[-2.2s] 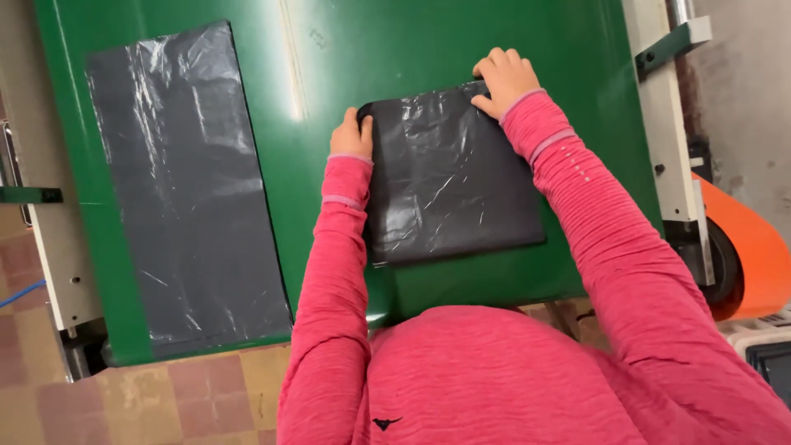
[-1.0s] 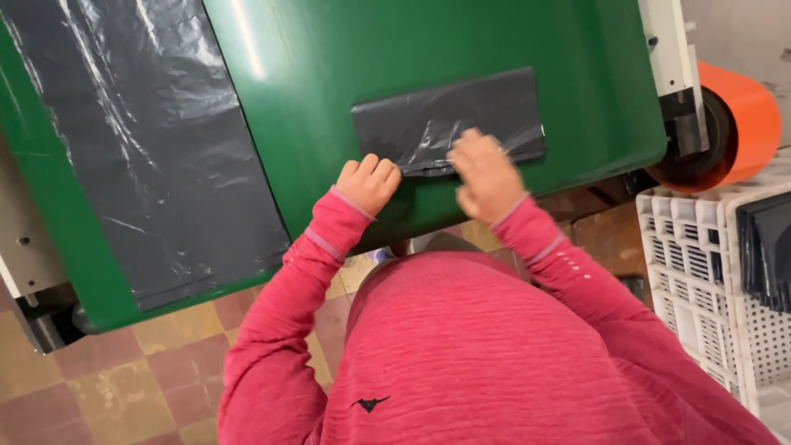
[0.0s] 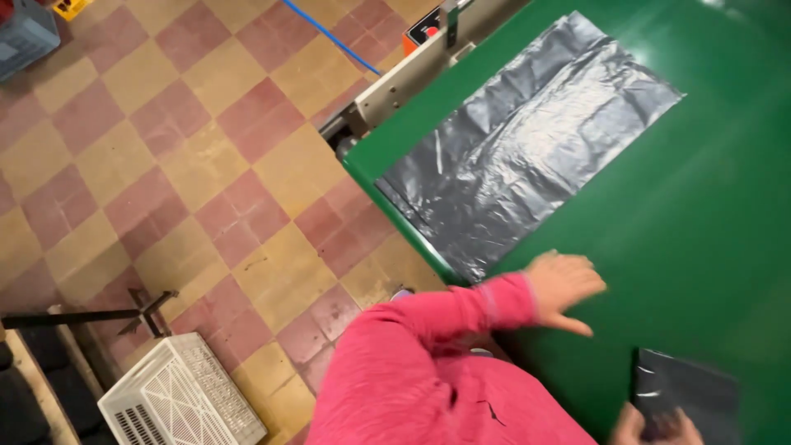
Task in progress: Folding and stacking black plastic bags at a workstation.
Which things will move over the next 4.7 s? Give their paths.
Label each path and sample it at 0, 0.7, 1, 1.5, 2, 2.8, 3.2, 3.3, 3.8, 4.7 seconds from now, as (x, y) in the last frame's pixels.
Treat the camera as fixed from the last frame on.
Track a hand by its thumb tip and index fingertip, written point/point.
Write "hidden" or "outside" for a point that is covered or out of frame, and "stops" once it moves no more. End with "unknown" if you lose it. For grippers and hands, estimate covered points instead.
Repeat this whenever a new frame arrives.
black plastic bag: (686, 398) (685, 419) (685, 419) (685, 419) (685, 419) (685, 419) (685, 419) (685, 419) (685, 419) (653, 411)
black plastic bag: (525, 146) (500, 176) (492, 180) (516, 190) (523, 196) (494, 202) (507, 229) (510, 240) (523, 245) (674, 399)
left hand: (586, 337)/(601, 288) (435, 262)/(449, 249) (392, 225)/(408, 211) (481, 136)/(481, 131) (528, 98)/(523, 85) (443, 177)/(450, 145) (453, 228)/(450, 223) (489, 208)/(478, 219) (531, 213)/(524, 195) (707, 398)/(696, 372)
right hand: (602, 385)/(639, 378) (445, 275)/(452, 248) (439, 270)/(451, 246) (581, 217)/(585, 211) (589, 154)/(612, 138) (511, 240)/(513, 231) (448, 245)/(455, 225) (468, 258)/(469, 251) (524, 269)/(526, 262) outside

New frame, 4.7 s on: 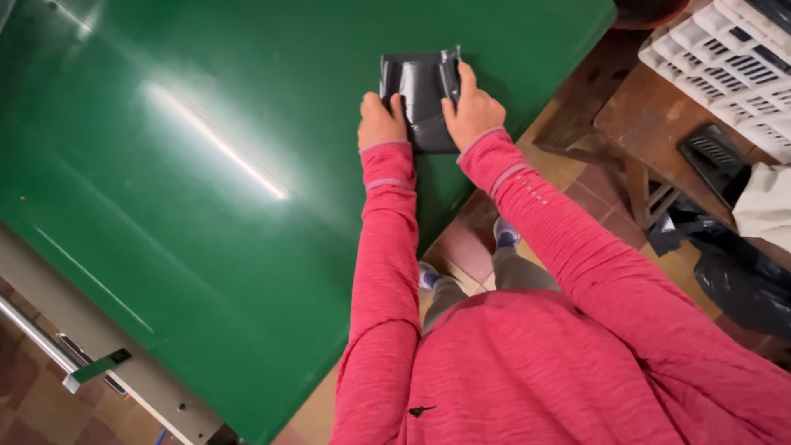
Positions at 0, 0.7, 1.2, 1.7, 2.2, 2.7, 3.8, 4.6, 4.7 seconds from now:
black plastic bag: (426, 130) (602, 53) outside hidden hidden hidden hidden hidden hidden
black plastic bag: (421, 94) (614, 36) outside hidden hidden hidden hidden hidden hidden
black plastic bag: hidden hidden hidden outside outside (364, 100) (358, 88) (378, 127) (378, 125)
left hand: (399, 91)/(379, 101) (584, 49)/(589, 18) (472, 221)/(464, 208) (507, 204)/(497, 187) (460, 235)/(443, 216) (443, 228)/(425, 198) (289, 113)/(273, 121) (354, 186)/(330, 178) (375, 191)/(333, 186)
right hand: (448, 94)/(468, 54) (629, 33)/outside outside unknown

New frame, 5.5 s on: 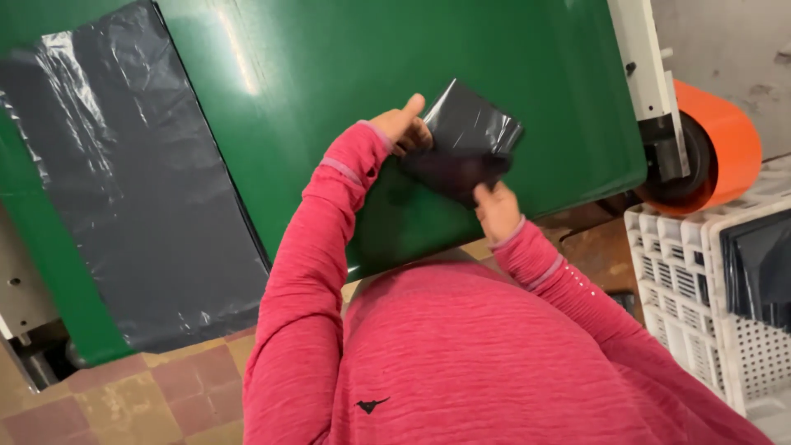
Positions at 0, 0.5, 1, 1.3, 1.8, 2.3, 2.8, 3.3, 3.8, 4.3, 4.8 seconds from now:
black plastic bag: (136, 179) (136, 179) (192, 219) (187, 224) (160, 224) (210, 145) (194, 150) (186, 201) (211, 222) (267, 187) (304, 188)
left hand: (423, 107)/(427, 145) (406, 146)/(382, 127) (222, 325)/(203, 308) (201, 324)/(187, 313) (141, 366)/(136, 354) (56, 112)/(38, 108) (63, 145)/(117, 135) (109, 248)/(59, 228) (188, 289)/(184, 283) (206, 195)/(183, 185) (258, 206)/(244, 196)
right hand: (476, 190)/(467, 174) (504, 170)/(512, 149) (283, 304)/(248, 302) (260, 308)/(226, 307) (274, 304)/(258, 297) (171, 64)/(163, 48) (162, 94)/(148, 78) (221, 219)/(205, 218) (220, 287)/(185, 271) (286, 208)/(281, 200) (327, 201)/(349, 174)

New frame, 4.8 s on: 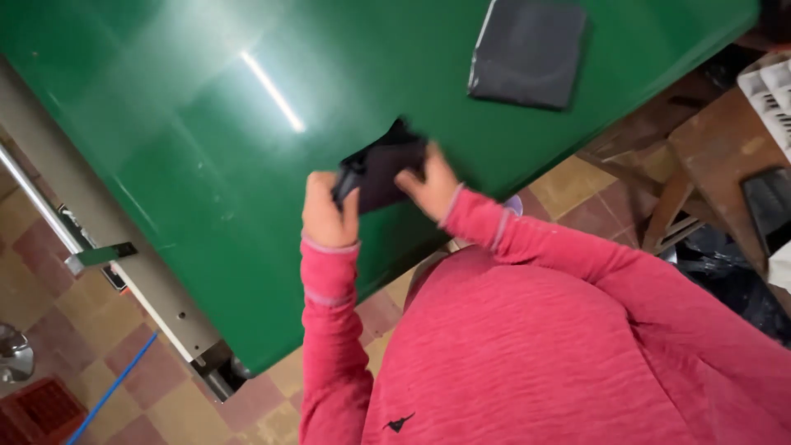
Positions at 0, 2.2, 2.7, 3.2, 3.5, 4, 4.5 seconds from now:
black plastic bag: hidden outside outside (296, 277) (302, 274) (284, 282) (285, 204)
left hand: (352, 178)/(338, 172) (530, 168)/(508, 151) (385, 279)/(369, 274) (307, 314)/(296, 303) (313, 319)/(309, 315) (314, 351)/(299, 341) (210, 236)/(200, 237)

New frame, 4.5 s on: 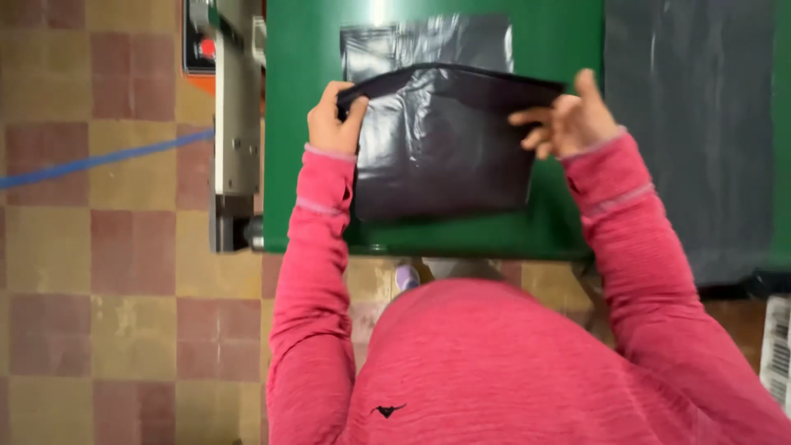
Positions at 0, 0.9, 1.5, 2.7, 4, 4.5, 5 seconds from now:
black plastic bag: (439, 130) (422, 118) (421, 159) (481, 165) stops
black plastic bag: (698, 136) (698, 136) (698, 136) (612, 190) (556, 156) (562, 170) (578, 172)
left hand: (365, 103)/(356, 96) (340, 82)/(386, 94) (373, 202)/(370, 188) (621, 257)/(654, 247) (657, 77)/(636, 68) (580, 133)/(562, 117) (618, 209)/(612, 204)
right hand: (592, 72)/(527, 92) (479, 88)/(473, 73) (440, 213)/(433, 179) (724, 275)/(740, 250) (705, 63)/(711, 45) (739, 183)/(738, 177) (658, 226)/(658, 193)

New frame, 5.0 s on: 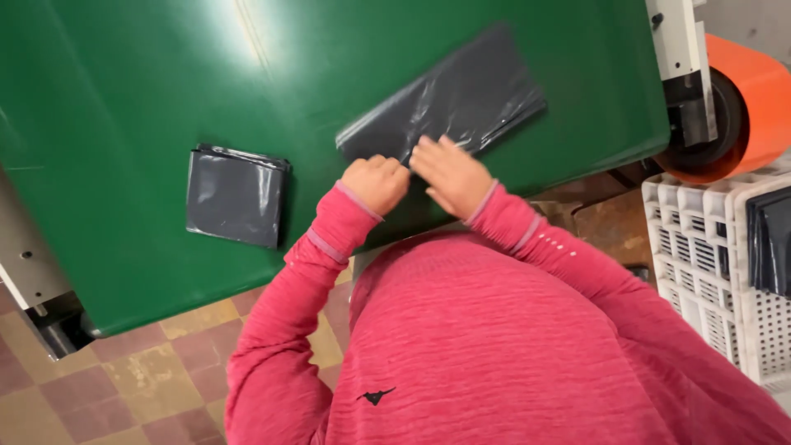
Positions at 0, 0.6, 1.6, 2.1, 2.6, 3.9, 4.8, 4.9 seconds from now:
black plastic bag: (237, 197) (237, 197) (262, 184) (346, 233) (451, 293) hidden hidden hidden
black plastic bag: (445, 109) (473, 104) (229, 185) (324, 235) (441, 297) hidden hidden hidden
black plastic bag: hidden hidden hidden hidden hidden (107, 223) (132, 289) (130, 287)
left hand: (403, 182)/(397, 178) (438, 90)/(421, 97) (220, 191)/(197, 181) (311, 113)/(299, 89) (432, 283)/(413, 261) (401, 346)/(388, 334) (170, 283)/(164, 280) (177, 288)/(169, 290)
right hand: (438, 190)/(420, 159) (501, 134)/(496, 124) (293, 165)/(319, 109) unknown

